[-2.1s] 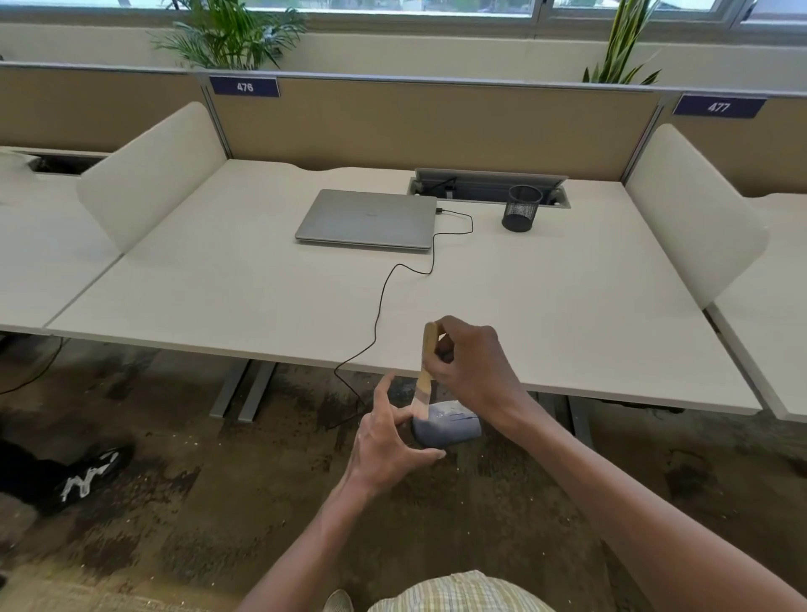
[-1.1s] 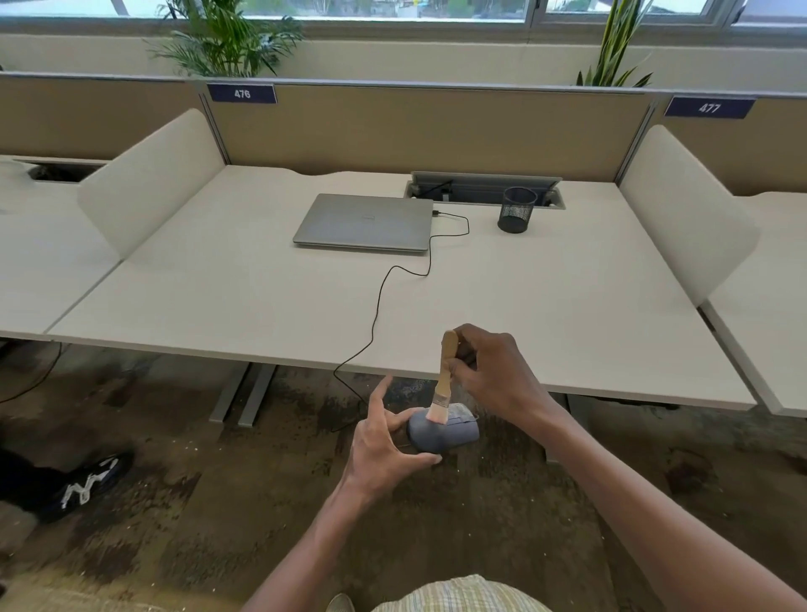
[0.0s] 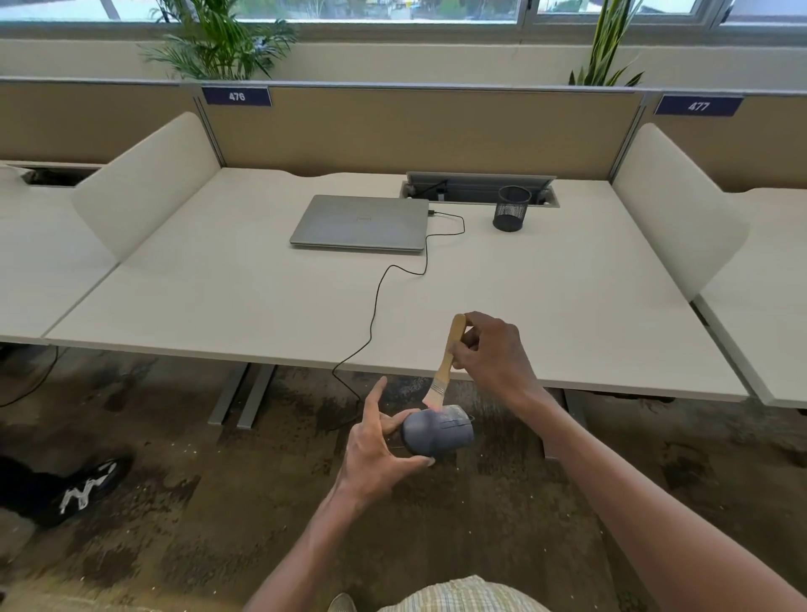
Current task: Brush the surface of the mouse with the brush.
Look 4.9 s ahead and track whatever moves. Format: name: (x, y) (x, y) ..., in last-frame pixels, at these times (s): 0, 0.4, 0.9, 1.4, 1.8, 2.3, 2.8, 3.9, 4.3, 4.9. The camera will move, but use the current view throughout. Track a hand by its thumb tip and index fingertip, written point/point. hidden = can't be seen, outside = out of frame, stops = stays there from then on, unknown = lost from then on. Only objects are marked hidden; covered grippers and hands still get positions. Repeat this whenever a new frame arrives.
small wooden-handled brush: (446, 362) (452, 367) (462, 370) (440, 362) (460, 368) (460, 369) (461, 366) (470, 369) (466, 365) (452, 373)
right hand: (454, 343)/(455, 335) (459, 354)/(460, 343) (476, 356)/(474, 347) (451, 342)/(451, 337) (467, 351)/(471, 350) (472, 350)/(469, 346) (470, 352)/(469, 338) (496, 359)/(479, 351) (493, 355)/(475, 347) (459, 354)/(467, 352)

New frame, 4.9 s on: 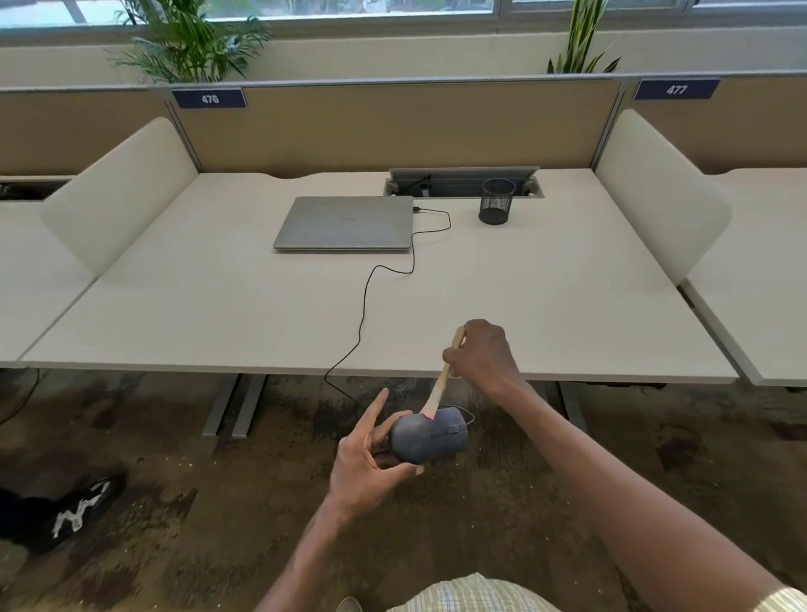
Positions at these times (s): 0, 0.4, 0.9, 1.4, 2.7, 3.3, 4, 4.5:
dark blue wired mouse: (429, 435) (430, 428) (428, 425) (425, 414) (424, 401) (423, 404) (422, 413) (431, 412)
small wooden-handled brush: (444, 374) (454, 349) (436, 354) (458, 361) (444, 358) (427, 358) (399, 374) (425, 344)
left hand: (421, 468)/(384, 389) (426, 462)/(385, 383) (423, 456)/(381, 381) (422, 446)/(376, 377) (424, 433)/(378, 366) (418, 436)/(375, 370) (420, 441)/(376, 370) (424, 448)/(381, 373)
right hand: (450, 354)/(458, 352) (462, 331)/(464, 326) (444, 337)/(442, 319) (483, 346)/(461, 334) (458, 347)/(444, 335) (430, 350)/(426, 334) (402, 357)/(398, 338) (436, 324)/(438, 318)

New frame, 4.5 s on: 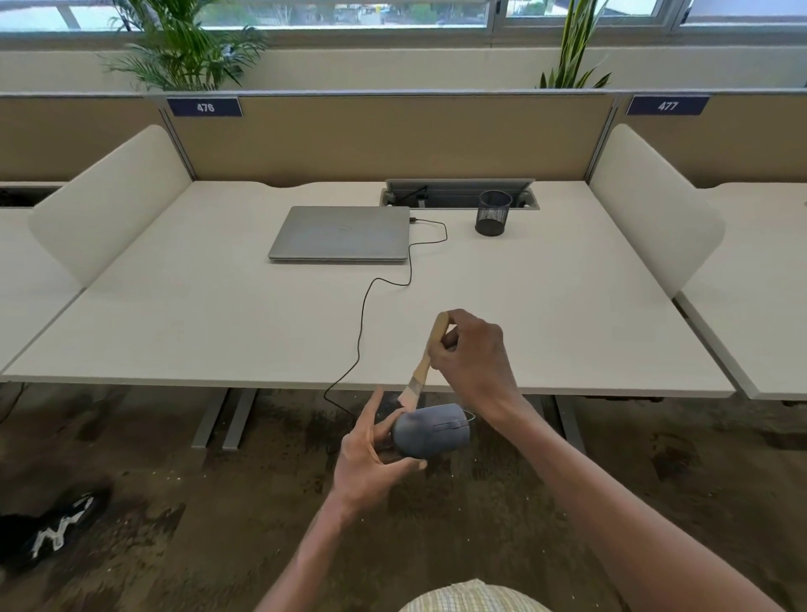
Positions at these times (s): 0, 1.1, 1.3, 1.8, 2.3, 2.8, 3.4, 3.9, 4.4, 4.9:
dark blue wired mouse: (431, 430) (423, 431) (424, 426) (406, 420) (414, 414) (401, 401) (399, 415) (399, 416) (392, 413) (396, 400)
small wooden-handled brush: (425, 361) (464, 359) (418, 369) (399, 434) (414, 405) (427, 409) (473, 398) (477, 384) (475, 382) (475, 422)
left hand: (424, 468)/(380, 389) (418, 467)/(369, 390) (423, 459)/(369, 382) (419, 444)/(360, 375) (419, 439)/(360, 369) (410, 429)/(347, 371) (401, 453)/(346, 384) (401, 452)/(344, 381) (384, 454)/(337, 379) (392, 440)/(344, 364)
right hand: (437, 341)/(438, 335) (475, 338)/(476, 337) (437, 358)/(427, 352) (422, 421)/(402, 428) (451, 400)/(418, 400) (441, 400)/(438, 397) (490, 391)/(489, 388) (493, 370)/(491, 372) (495, 365)/(493, 359) (487, 403)/(489, 402)

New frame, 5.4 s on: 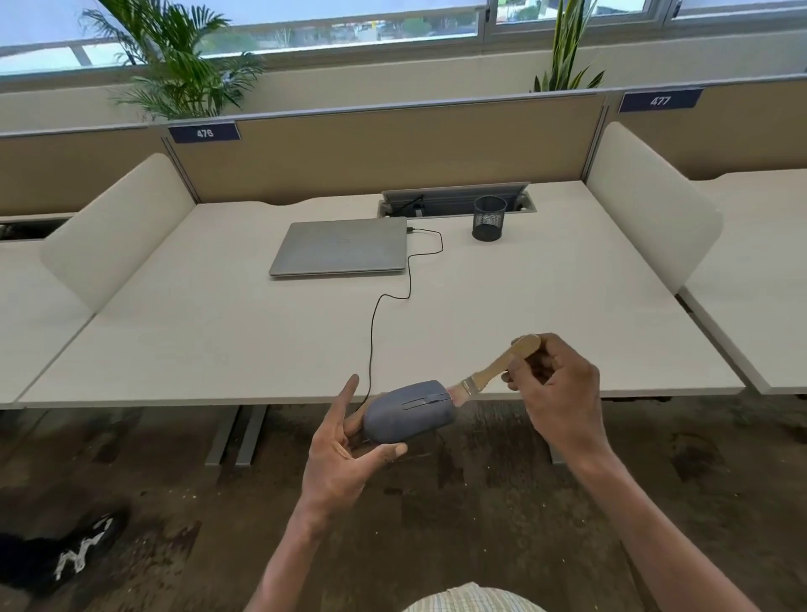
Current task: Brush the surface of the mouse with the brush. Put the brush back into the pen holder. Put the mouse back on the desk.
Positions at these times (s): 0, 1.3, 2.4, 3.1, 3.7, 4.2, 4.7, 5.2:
dark blue wired mouse: (409, 413) (448, 273) (439, 222) (456, 217) (451, 220) (462, 232) (478, 262) (485, 278)
small wooden-handled brush: (493, 370) (573, 259) (503, 162) (490, 207) (492, 196) stops
left hand: (408, 452)/(358, 377) (470, 294)/(410, 279) (452, 235)/(414, 226) (468, 229)/(431, 220) (465, 231)/(429, 224) (479, 245)/(442, 238) (474, 278)/(468, 263) (473, 295)/(490, 275)
right hand: (511, 357)/(513, 349) (587, 252)/(585, 249) (522, 149)/(516, 150) (496, 194)/(491, 193) (498, 192)/(494, 193) (471, 231)/(469, 225) (487, 265)/(485, 259) (493, 287)/(490, 279)

